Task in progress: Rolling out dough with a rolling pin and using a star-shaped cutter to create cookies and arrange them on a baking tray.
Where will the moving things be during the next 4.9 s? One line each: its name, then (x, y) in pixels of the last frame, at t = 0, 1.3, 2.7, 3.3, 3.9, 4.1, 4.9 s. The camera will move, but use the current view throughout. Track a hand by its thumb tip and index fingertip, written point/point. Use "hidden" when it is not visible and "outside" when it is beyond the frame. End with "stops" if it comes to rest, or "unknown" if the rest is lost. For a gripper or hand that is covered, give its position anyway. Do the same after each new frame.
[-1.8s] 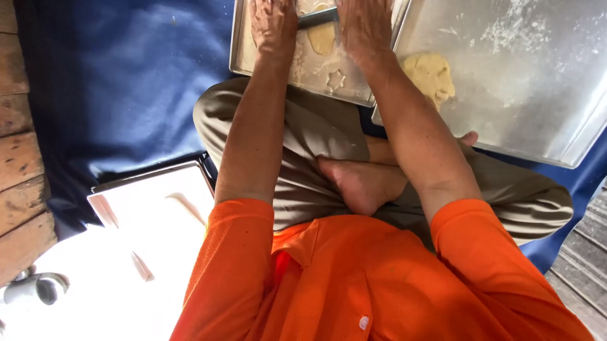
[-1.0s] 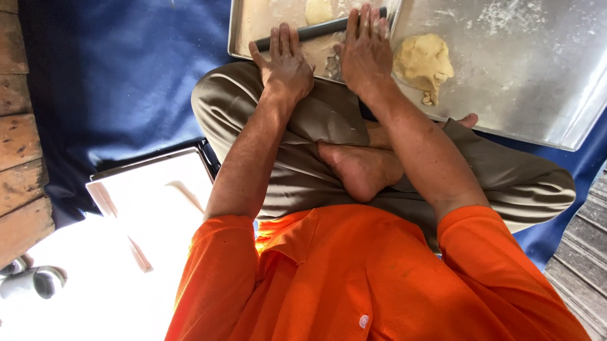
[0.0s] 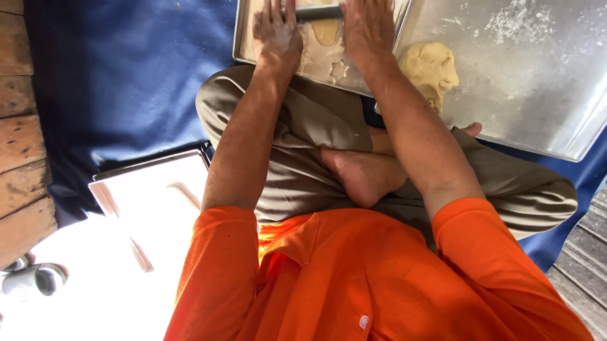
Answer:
dark grey rolling pin: (318, 13) (316, 12) (323, 2) (329, 31) (331, 52) (333, 49) hidden
left hand: (289, 33)/outside (289, 31)/outside (287, 32)/outside (301, 56)/(308, 19) (305, 67)/(310, 60) (311, 47)/(305, 51) (335, 54)/(330, 19)

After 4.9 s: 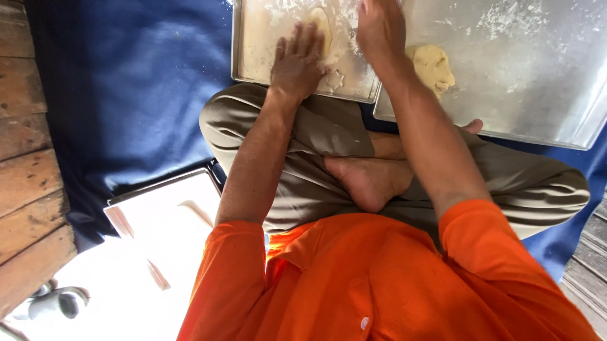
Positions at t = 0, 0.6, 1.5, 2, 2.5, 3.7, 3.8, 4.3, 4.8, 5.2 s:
star-shaped metal cookie cutter: (335, 80) (342, 77) (353, 54) (349, 59) (344, 53) (325, 37) (325, 38) (324, 38) (325, 42) (327, 47)
left hand: (327, 66)/(320, 32) (308, 37)/(307, 25) (340, 64)/(353, 51) (341, 60)/(350, 51) (331, 49)/(334, 47) (311, 38)/(314, 34) (310, 37)/(315, 34) (309, 38)/(304, 41) (315, 39)/(299, 44) (317, 44)/(304, 37)

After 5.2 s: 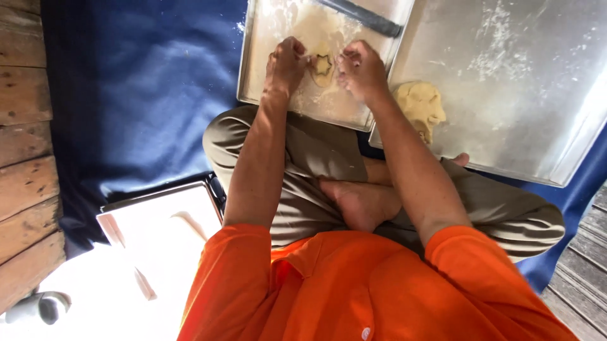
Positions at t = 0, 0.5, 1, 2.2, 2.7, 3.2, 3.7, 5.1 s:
small flattened piece of dough: (322, 66) (322, 66) (322, 66) (317, 67) (321, 61) (325, 54) (330, 47) hidden
left hand: (313, 62)/(301, 55) (309, 65)/(317, 52) (312, 69)/(317, 51) (309, 54)/(312, 48) (331, 61)/(323, 59) (328, 54)/(320, 60) (326, 56)/(323, 66) (286, 55)/(295, 39)
right hand: (336, 59)/(340, 54) (338, 67)/(327, 52) (344, 79)/(333, 69) (334, 66)/(336, 55) (339, 66)/(347, 50) (331, 65)/(347, 51) (338, 55)/(342, 54) (323, 70)/(324, 48)

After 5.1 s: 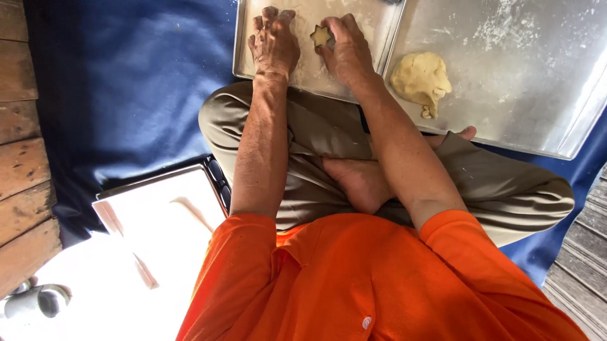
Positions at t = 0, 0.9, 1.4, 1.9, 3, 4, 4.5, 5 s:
star-shaped metal cookie cutter: (321, 36) (330, 67) stops
star-shaped dough cookie: (321, 36) (321, 36) (321, 36) (316, 37) (316, 37) (314, 39) (341, 31) (396, 23)
left hand: (282, 33)/(292, 16) (295, 34)/(310, 19) (296, 33)/(308, 16) (299, 34)/(315, 22) (299, 36)/(312, 25) (294, 29)/(310, 11) (337, 28)/(336, 20) (330, 21)/(333, 10)
right hand: (322, 50)/(323, 25) (340, 46)/(322, 16) (340, 46)/(325, 24) (344, 41)/(329, 35) (336, 40)/(322, 23) (320, 34)/(327, 15) (359, 29)/(365, 5) (405, 28)/(416, 10)

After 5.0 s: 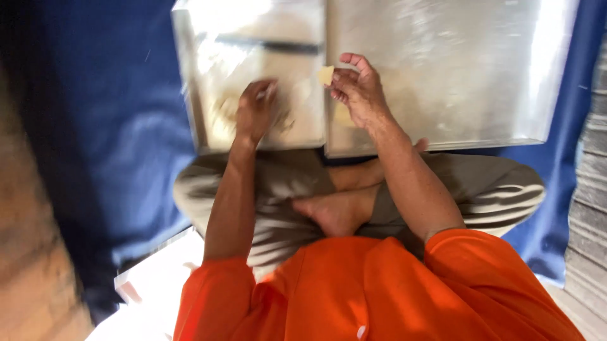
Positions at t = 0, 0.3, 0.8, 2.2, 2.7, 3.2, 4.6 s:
star-shaped dough cookie: (326, 75) outside hidden hidden outside outside hidden
left hand: (275, 89)/(275, 79) (285, 101)/(271, 75) (288, 103)/(270, 73) stops
right hand: (336, 76)/(343, 57) outside outside outside outside outside outside

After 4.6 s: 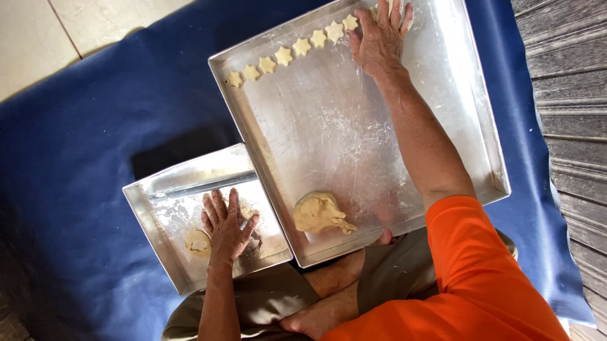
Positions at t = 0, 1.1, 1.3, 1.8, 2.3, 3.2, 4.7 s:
left hand: (257, 218)/(231, 192) (257, 215)/(229, 189) (257, 214)/(230, 188) (260, 215)/(233, 189) (261, 222)/(235, 194) (270, 237)/(262, 227) (351, 222)/(354, 218)
right hand: (351, 32)/(357, 15) (357, 32)/(370, 16) (354, 34)/(370, 16) (369, 25)/(394, 0) (364, 106)/(374, 81) (346, 224)/(351, 207) (352, 211)/(349, 205)

